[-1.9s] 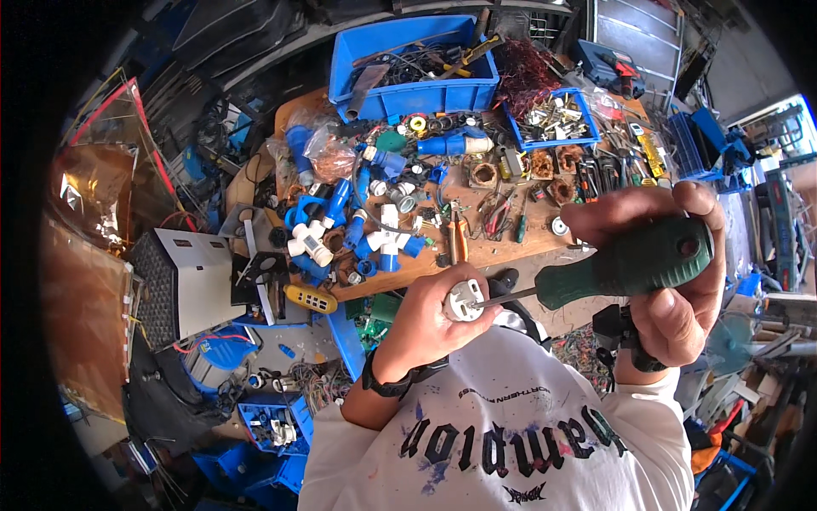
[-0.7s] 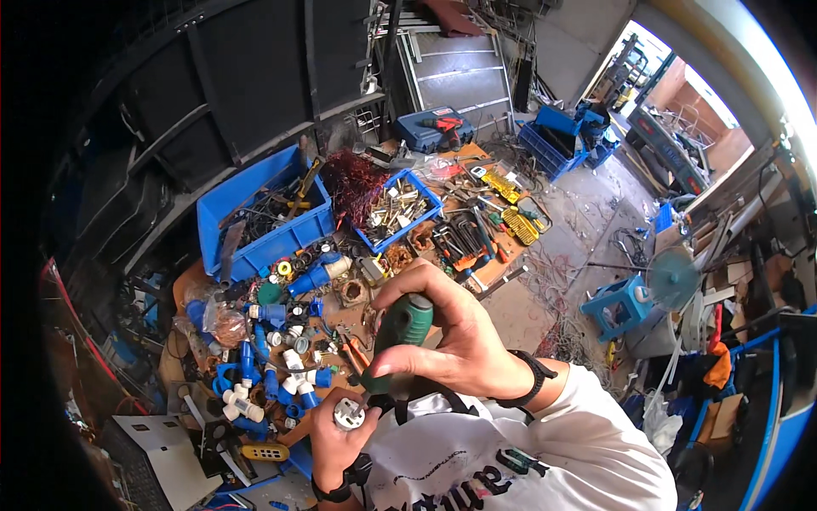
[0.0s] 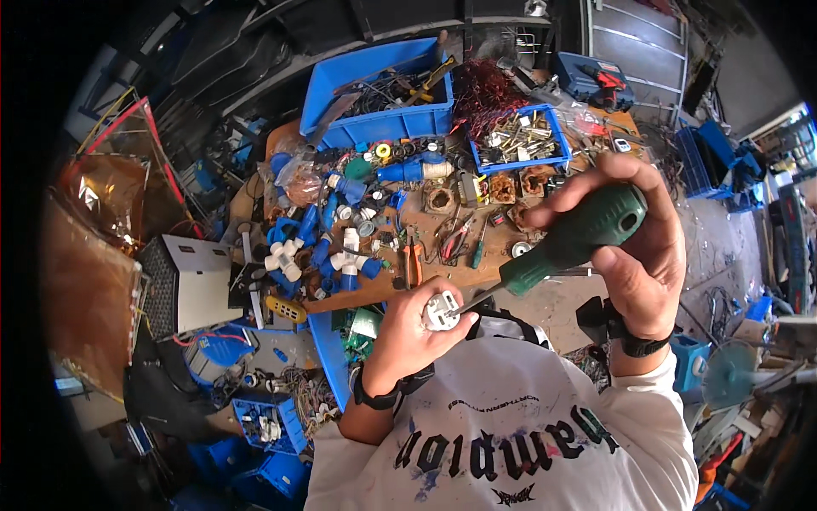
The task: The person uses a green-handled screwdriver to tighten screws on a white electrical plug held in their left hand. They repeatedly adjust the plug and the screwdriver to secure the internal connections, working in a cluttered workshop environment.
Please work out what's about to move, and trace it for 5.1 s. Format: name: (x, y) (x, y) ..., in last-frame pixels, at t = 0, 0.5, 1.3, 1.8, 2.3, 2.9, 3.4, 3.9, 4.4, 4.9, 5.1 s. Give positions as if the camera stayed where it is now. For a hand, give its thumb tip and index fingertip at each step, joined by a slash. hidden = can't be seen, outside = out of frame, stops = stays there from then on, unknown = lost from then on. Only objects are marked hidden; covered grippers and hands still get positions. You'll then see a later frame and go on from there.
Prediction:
green-handled screwdriver: (562, 247) (626, 231) (639, 229) (644, 226) (650, 234) (670, 245) (667, 244) (665, 247) (655, 229) (655, 241) (635, 233)
white electrical plug: (442, 310) (489, 316) (496, 303) (499, 299) (508, 306) (519, 305) (516, 306) (513, 306) (483, 307) (469, 298) (459, 303)
left hand: (471, 321)/(455, 309) (520, 314)/(504, 310) (529, 308)/(512, 300) (532, 306)/(514, 295) (542, 307)/(523, 301) (551, 305)/(532, 300) (548, 313)/(530, 303) (545, 308)/(528, 301) (516, 308)/(498, 300) (497, 303)/(485, 289) (490, 306)/(475, 297)
right hand: (619, 261)/(605, 147) (674, 241)/(645, 147) (677, 242)/(676, 142) (693, 236)/(690, 129) (714, 234)/(682, 130) (734, 242)/(699, 165) (724, 240)/(704, 154) (718, 247)/(699, 159) (657, 242)/(656, 178) (653, 254)/(661, 195) (626, 261)/(631, 195)

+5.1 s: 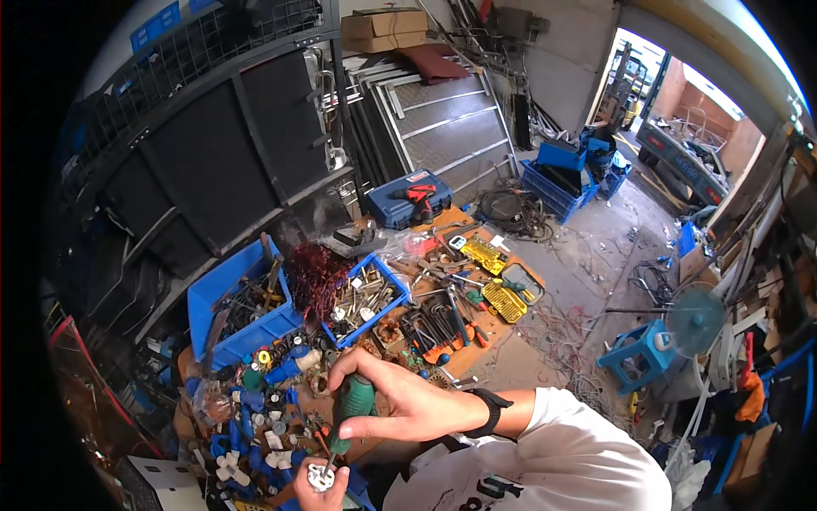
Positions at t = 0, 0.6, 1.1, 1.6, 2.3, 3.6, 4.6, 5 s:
green-handled screwdriver: (350, 409) (247, 441) (219, 466) (212, 470) (217, 471) (248, 493) (244, 486) (243, 484)
white electrical plug: (320, 477) (265, 478) (243, 484) (244, 488) (241, 492) (231, 489) stops
left hand: (346, 471)/(331, 468) (283, 475)/(270, 473) (258, 485)/(246, 481) (260, 491)/(248, 485) (256, 494)/(244, 488) (246, 489)/(224, 475) stops
right hand: (348, 433)/(334, 383) (245, 444)/(243, 391) (218, 479)/(213, 425) (198, 485)/(207, 412) (202, 479)/(207, 414) (239, 497)/(235, 489) (233, 492)/(235, 486) (232, 490)/(233, 483)

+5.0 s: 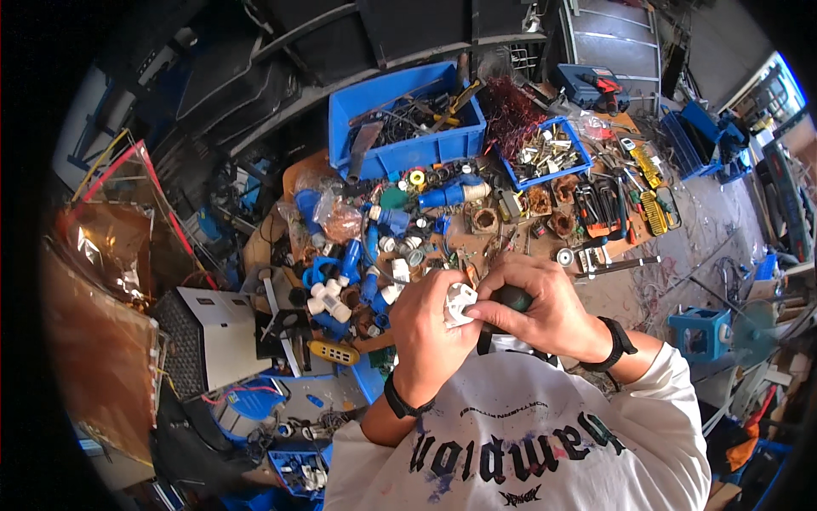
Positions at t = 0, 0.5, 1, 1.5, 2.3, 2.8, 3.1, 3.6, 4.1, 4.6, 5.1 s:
green-handled screwdriver: (512, 299) (475, 286) (482, 289) (492, 298) (510, 295) (604, 244) (596, 275) (509, 331) (516, 328) (532, 276) (522, 276)
white electrical plug: (460, 304) (429, 296) (436, 302) (442, 310) (444, 313) (419, 316) (438, 322) (459, 334) (463, 328) (469, 295) (467, 289)
left hand: (477, 305)/(463, 280) (449, 294)/(431, 279) (458, 298)/(441, 287) (463, 307)/(444, 294) (466, 312)/(446, 301) (455, 319)/(434, 298) (474, 330)/(444, 286) (511, 359)/(444, 258) (502, 341)/(446, 256) (500, 312)/(465, 278) (491, 309)/(465, 275)
right hand: (478, 312)/(484, 299) (456, 305)/(459, 290) (463, 310)/(465, 295) (469, 316)/(472, 301) (480, 318)/(485, 302) (598, 202)/(604, 187) (556, 282)/(564, 268) (478, 369)/(453, 310) (480, 364)/(462, 307) (487, 307)/(478, 264) (479, 301)/(472, 264)

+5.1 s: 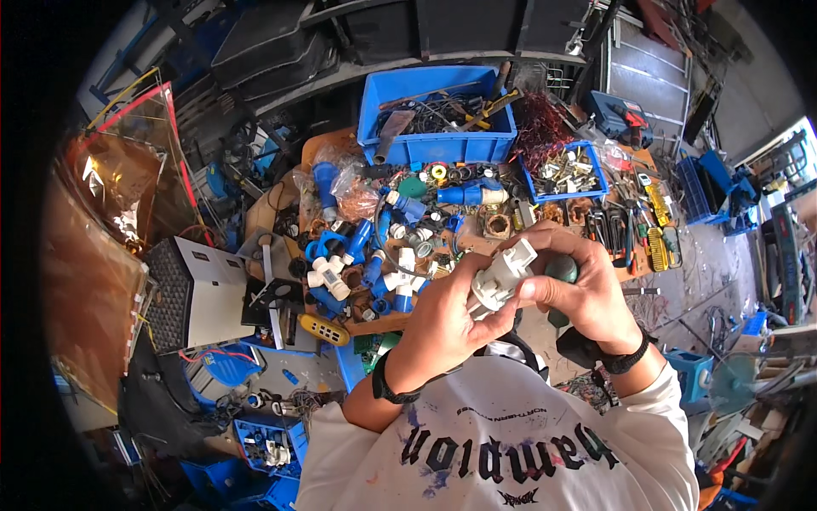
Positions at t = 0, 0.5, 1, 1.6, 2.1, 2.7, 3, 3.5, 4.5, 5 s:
green-handled screwdriver: (559, 273) (555, 278) (565, 270) (568, 272) (570, 273) (562, 273) (570, 269) (583, 270) (574, 266) (584, 265)
white electrical plug: (500, 278) (504, 268) (505, 271) (512, 278) (503, 283) (502, 281) (506, 275) (516, 276) stops
left hand: (516, 303)/(498, 266) (516, 294)/(495, 258) (511, 296)/(496, 260) (523, 306)/(510, 274) (515, 309)/(500, 284) (522, 303)/(503, 277) (526, 302)/(508, 275) (531, 304)/(518, 274) (531, 310)/(529, 257) (521, 295)/(537, 304)
right hand: (516, 290)/(512, 254) (523, 279)/(515, 243) (523, 284)/(516, 243) (531, 283)/(527, 254) (532, 283)/(520, 258) (519, 306)/(514, 260) (529, 276)/(517, 248) (543, 282)/(531, 250) (531, 305)/(526, 248) (546, 279)/(533, 233)

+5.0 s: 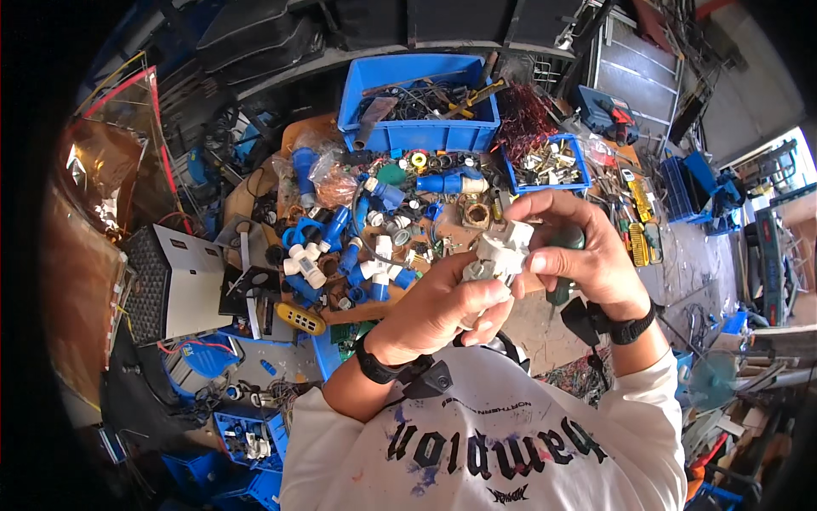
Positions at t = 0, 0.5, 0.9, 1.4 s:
white electrical plug: (495, 262) (503, 271) (510, 272) (503, 264)
left hand: (500, 282)/(516, 292) (493, 268)/(520, 299) (491, 269)/(521, 304) (489, 240)/(534, 280)
right hand: (526, 265)/(513, 218) (527, 264)/(504, 228) (535, 266)/(520, 230) (535, 242)/(515, 212)

